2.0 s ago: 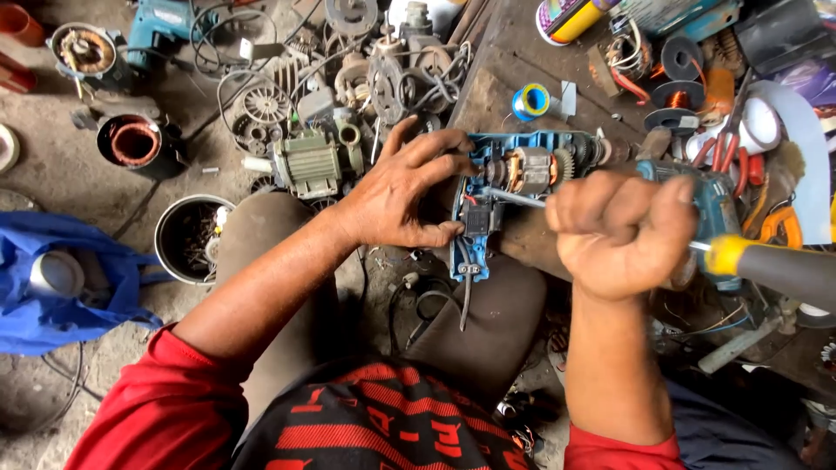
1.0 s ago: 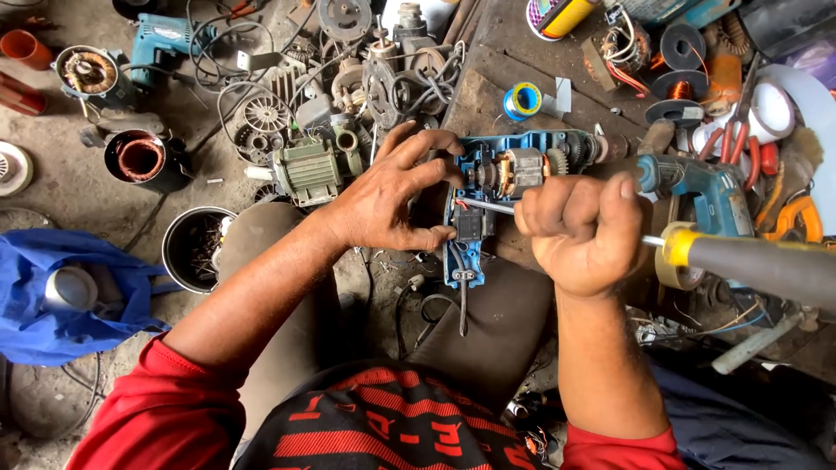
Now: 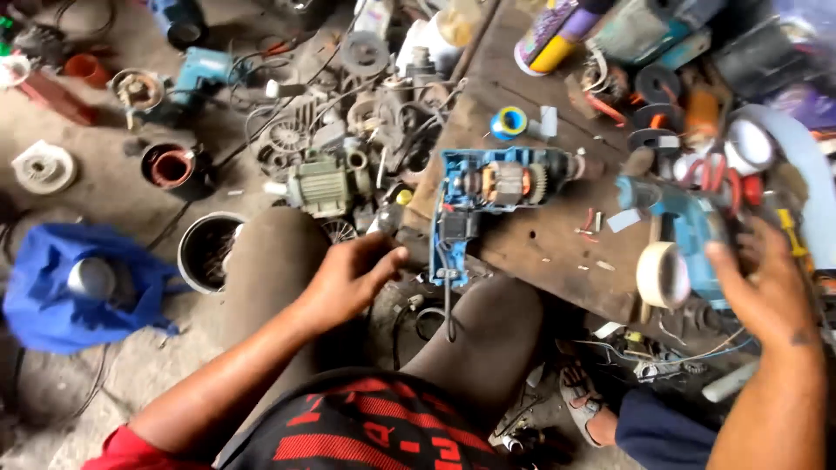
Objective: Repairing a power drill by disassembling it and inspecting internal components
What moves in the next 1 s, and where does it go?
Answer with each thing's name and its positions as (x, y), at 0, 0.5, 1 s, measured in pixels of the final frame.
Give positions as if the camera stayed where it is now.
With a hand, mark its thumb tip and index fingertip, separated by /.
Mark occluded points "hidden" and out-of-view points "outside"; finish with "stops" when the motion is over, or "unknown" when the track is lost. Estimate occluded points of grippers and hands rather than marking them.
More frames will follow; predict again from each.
teal drill housing cover: (692, 225) (715, 216) (480, 192)
left hand: (406, 254)/(404, 262) (415, 257)/(432, 257) (423, 242)/(449, 263)
right hand: (720, 252)/(754, 226) (709, 243)/(756, 173) (510, 215)/(486, 148)

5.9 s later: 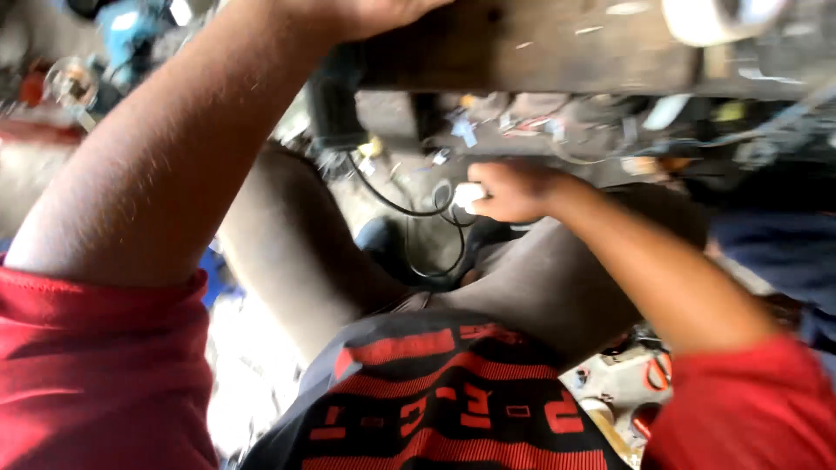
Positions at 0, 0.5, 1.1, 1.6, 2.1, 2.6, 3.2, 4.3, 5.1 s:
white power plug shell: (469, 197) (621, 248) (702, 355) (297, 455) (290, 421) (307, 360) (313, 353) (315, 367) (317, 348)
white plug insert with prongs: hidden hidden hidden hidden (247, 410) (261, 326) (259, 339) (282, 365) (308, 357)
grey power cord: (408, 211) (570, 305) outside outside outside (552, 466) (538, 449) (550, 466) (566, 437)
right hand: (473, 206)/(482, 191) (657, 282)/(689, 233) outside (710, 407)/(727, 372) (300, 427)/(285, 373) (317, 387)/(306, 339) (335, 354)/(309, 316) (335, 369)/(309, 336) (322, 359)/(320, 324)

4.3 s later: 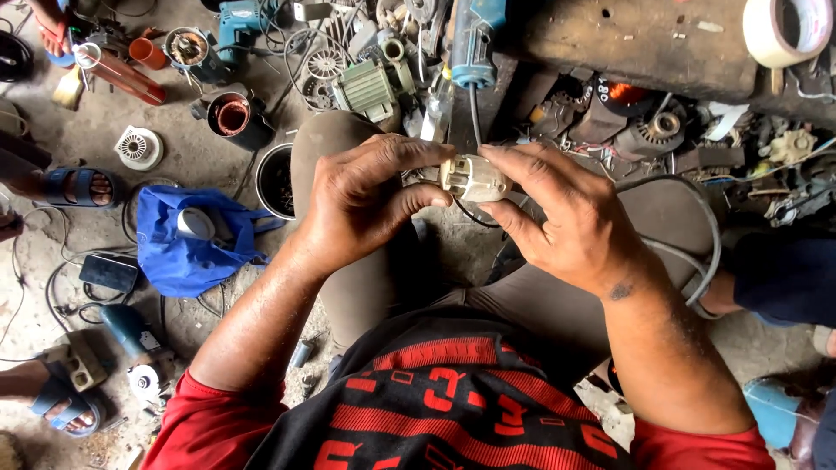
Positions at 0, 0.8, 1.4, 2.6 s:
white power plug shell: (485, 180) (480, 175) (360, 161) (374, 185)
white plug insert with prongs: (456, 175) (469, 183) (356, 169) hidden
grey power cord: (712, 235) (711, 241) (546, 243) (573, 224)
left hand: (446, 200)/(443, 156) (472, 219)/(465, 141) (330, 110)/(352, 136) (360, 139)/(381, 160)
right hand: (489, 198)/(489, 149) (468, 200)/(488, 155) (691, 24)/(687, 25) (381, 196)/(375, 192)

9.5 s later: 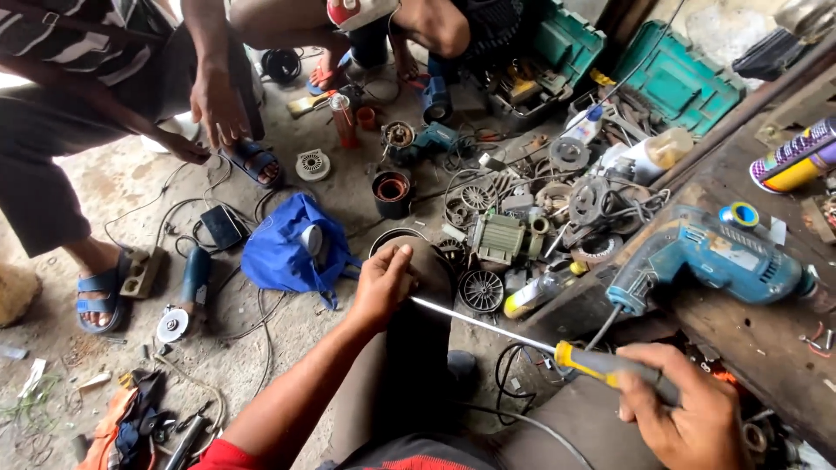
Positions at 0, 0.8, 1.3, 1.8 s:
right hand: (629, 377)/(622, 358) (624, 390)/(622, 361) (617, 398)/(620, 356) (627, 351)/(613, 335)

